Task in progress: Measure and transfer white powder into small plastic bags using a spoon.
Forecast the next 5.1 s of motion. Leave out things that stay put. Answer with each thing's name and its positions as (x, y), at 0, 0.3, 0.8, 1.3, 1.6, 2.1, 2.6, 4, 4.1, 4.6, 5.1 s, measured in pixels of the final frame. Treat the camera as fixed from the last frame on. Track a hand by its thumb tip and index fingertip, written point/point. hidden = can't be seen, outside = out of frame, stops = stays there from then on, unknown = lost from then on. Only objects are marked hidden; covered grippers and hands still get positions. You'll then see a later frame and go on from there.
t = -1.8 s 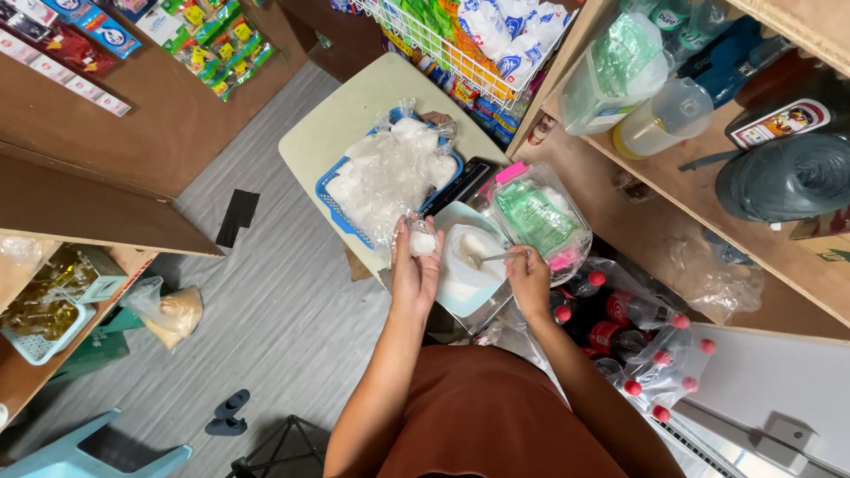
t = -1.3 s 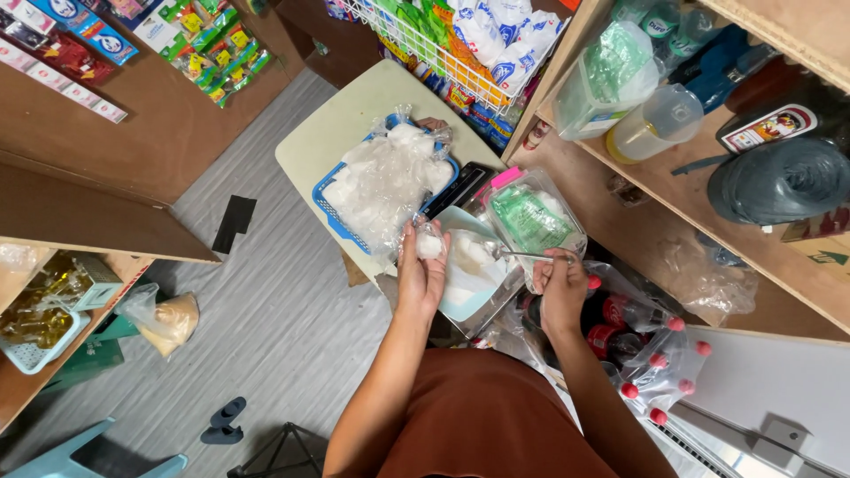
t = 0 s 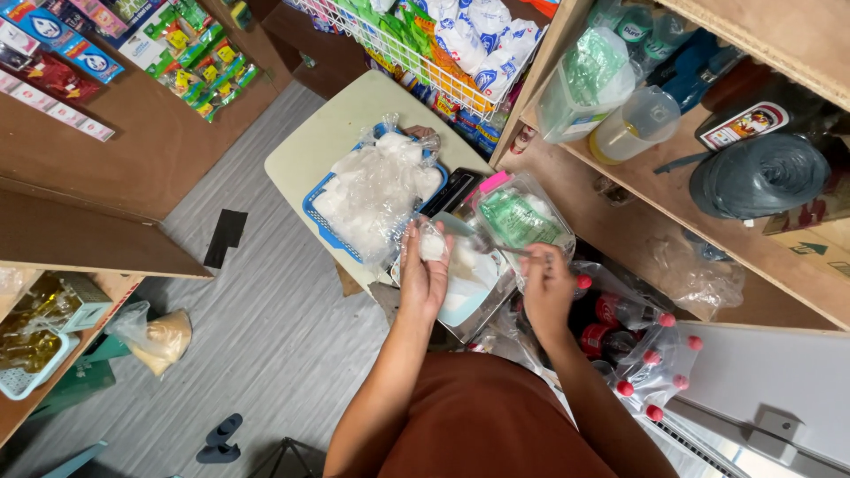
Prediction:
small clear plastic bag of white powder: (432, 244) (436, 244) (450, 248) (454, 249) (455, 253) (448, 249) (446, 247) (445, 253) (446, 252) (442, 250) (436, 250)
metal spoon: (506, 248) (479, 270) hidden hidden hidden hidden hidden hidden hidden hidden hidden
left hand: (414, 232)/(415, 221) (419, 232)/(422, 220) (432, 236)/(436, 223) (435, 235)/(440, 223) (436, 237)/(447, 224) (425, 233)/(436, 224) (424, 230)/(439, 222) (419, 236)/(434, 226) (420, 236)/(436, 225) (415, 234)/(430, 224) (407, 235)/(422, 227)
right hand: (534, 255)/(526, 251) (487, 272)/(491, 256) (466, 246)/(470, 239) (479, 255)/(486, 232) (461, 246)/(459, 239) (477, 263)/(480, 248) (467, 279)/(467, 267) (466, 256)/(469, 231) (469, 252)/(469, 243) (459, 275)/(467, 256) (474, 259)/(484, 236)

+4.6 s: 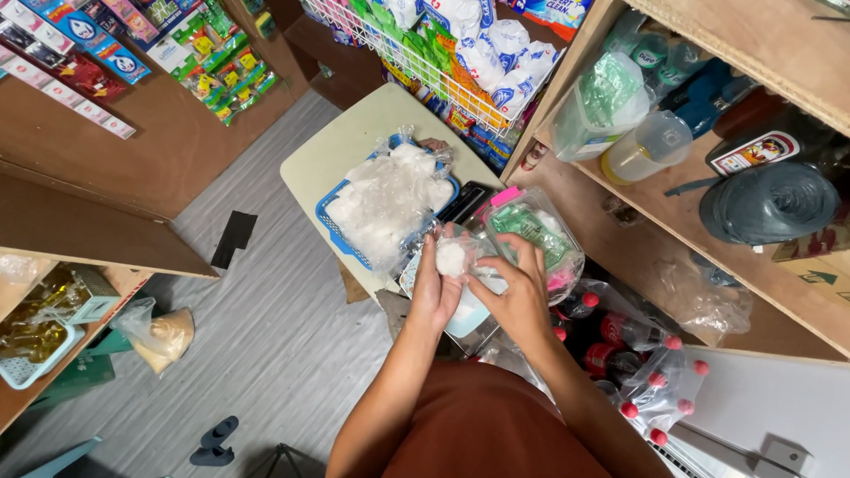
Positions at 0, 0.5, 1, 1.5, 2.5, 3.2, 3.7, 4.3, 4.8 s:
small clear plastic bag of white powder: (453, 255) (447, 255) (425, 255) (423, 259) (425, 262) (420, 267) (409, 268) (414, 266) (420, 264)
metal spoon: hidden hidden (494, 274) (490, 270) (493, 266) (487, 255) (488, 254) (479, 266) (509, 261)
left hand: (426, 238)/(442, 229) (419, 238)/(434, 231) (395, 239)/(412, 231) (394, 242)/(412, 233) (395, 245)/(414, 236) (389, 252)/(406, 243) (378, 254)/(397, 245) (382, 250)/(402, 241) (391, 248)/(408, 240)
right hand: (469, 279)/(478, 261) (485, 265)/(495, 244) (525, 303)/(521, 299) (506, 275)/(507, 273) (484, 265)/(501, 243) (491, 245)/(493, 243) (493, 256)/(496, 249) (490, 266)/(487, 259) (534, 258)/(534, 251)

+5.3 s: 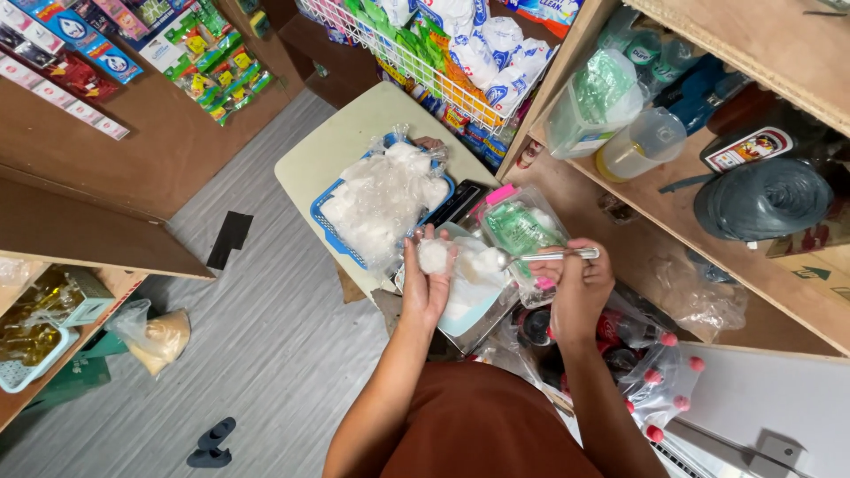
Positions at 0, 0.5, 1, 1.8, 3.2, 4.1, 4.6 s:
small clear plastic bag of white powder: (433, 255) (442, 256) (417, 260) (416, 262) (437, 258) (457, 249) (455, 249)
metal spoon: (539, 256) (526, 262) (489, 267) (496, 268) (491, 271) (491, 278) (492, 284)
left hand: (406, 240)/(422, 231) (414, 239)/(428, 230) (389, 245)/(403, 239) (386, 246)/(402, 238) (409, 241)/(424, 235) (429, 239)/(456, 235) (427, 236)/(436, 220)
right hand: (568, 253)/(569, 241) (554, 265)/(553, 258) (504, 262)/(501, 258) (512, 262)/(511, 258) (508, 272)/(505, 265) (485, 265)/(487, 254) (516, 269)/(515, 258)

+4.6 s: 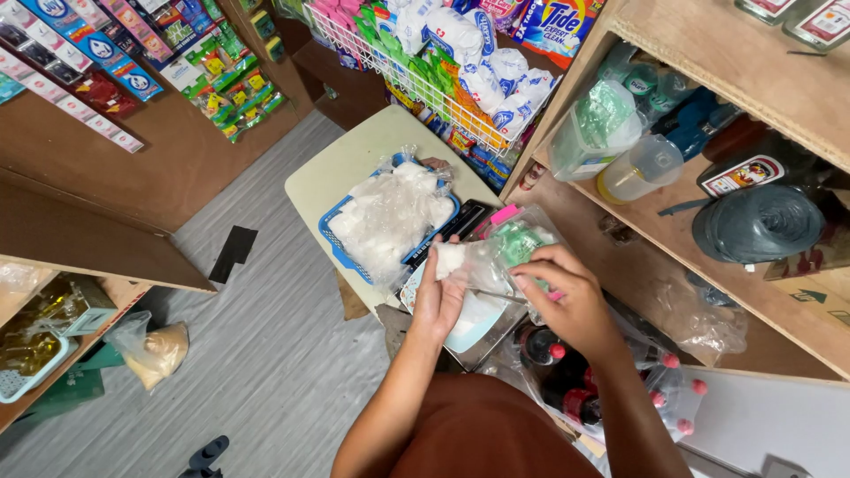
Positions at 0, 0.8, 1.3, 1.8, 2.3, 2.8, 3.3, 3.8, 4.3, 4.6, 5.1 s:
small clear plastic bag of white powder: (460, 263) (454, 265) (459, 268) (422, 263) (412, 265) (409, 268) (413, 268) (425, 268) (432, 270) (415, 268) (416, 269)
metal spoon: (494, 295) (494, 295) (494, 295) (494, 295) (490, 276) (487, 284) (534, 271) (558, 267) (519, 269) (552, 274) (485, 278)
left hand: (431, 251)/(441, 235) (419, 250)/(434, 227) (429, 251)/(446, 232) (398, 250)/(409, 231) (386, 252)/(398, 234) (382, 255)/(393, 236) (388, 254)/(399, 237) (399, 256)/(410, 238) (406, 255)/(418, 237) (386, 255)/(397, 237) (388, 255)/(400, 239)
right hand: (519, 282)/(518, 271) (512, 274)/(508, 264) (506, 264)/(504, 251) (517, 309)/(511, 314) (502, 284)/(498, 276) (502, 284)/(495, 284) (565, 276)/(554, 277) (603, 261)/(587, 265) (553, 271)/(544, 269) (595, 277)/(579, 279) (495, 272)/(486, 277)

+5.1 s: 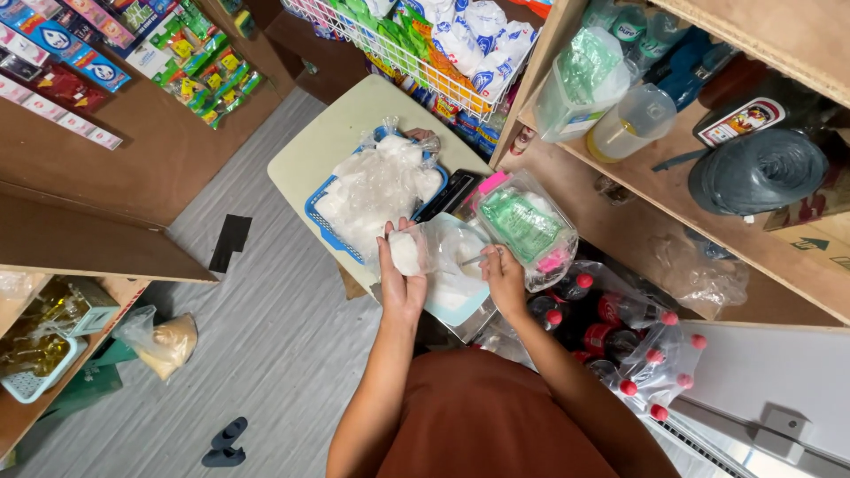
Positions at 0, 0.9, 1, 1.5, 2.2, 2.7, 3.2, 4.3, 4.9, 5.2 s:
small clear plastic bag of white powder: (408, 252) (419, 249) (421, 247) (418, 248) (433, 254) (458, 251) (422, 248) (409, 252) stops
metal spoon: (477, 259) (555, 236) (533, 238) (549, 241) hidden hidden (489, 273) (482, 269) (476, 264) (492, 260)
left hand: (377, 241)/(389, 222) (388, 237)/(402, 220) (391, 236)/(404, 218) (384, 237)/(397, 218) (400, 243)/(411, 223) (429, 243)/(455, 226) (398, 240)/(410, 231) (385, 247)/(399, 235) stops
right hand: (490, 249)/(482, 254) (608, 225)/(588, 231) (580, 231)/(563, 235) (598, 244)/(581, 246) (451, 270)/(462, 233) (471, 225)/(448, 218) (518, 279)/(514, 272) (502, 265)/(495, 270) (492, 259)/(485, 259) (517, 255)/(509, 255)

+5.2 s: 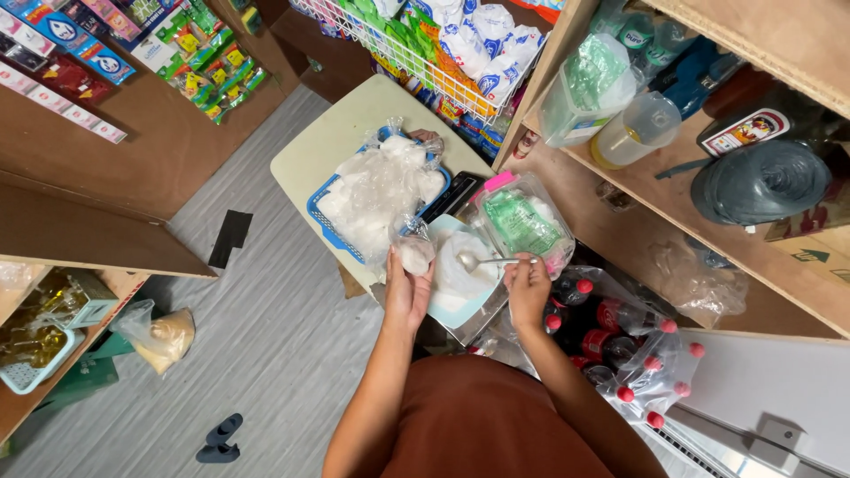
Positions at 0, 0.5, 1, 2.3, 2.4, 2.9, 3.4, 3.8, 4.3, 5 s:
small clear plastic bag of white powder: (414, 252) (431, 252) (444, 255) (436, 267) (435, 267) (438, 264) (455, 267) (461, 274) (477, 284) (481, 275)
metal spoon: (497, 262) (550, 237) (486, 241) (494, 285) (495, 290) (500, 295) hidden hidden hidden hidden
left hand: (390, 248)/(405, 235) (410, 245)/(418, 236) (418, 247)/(427, 236) (410, 255)/(422, 246) (410, 255)/(421, 247) (414, 253)/(425, 245) (432, 256)/(441, 249) (433, 259)/(446, 254) (464, 267)/(472, 262) (477, 285)/(479, 275)
right hand: (522, 257)/(514, 257) (595, 233)/(584, 232) (516, 232)/(513, 228) (502, 298)/(503, 287) (501, 302)/(506, 287) (512, 314)/(517, 298) (462, 279)/(468, 243) (484, 270)/(467, 258) (493, 274)/(475, 264) (488, 279)/(473, 266)

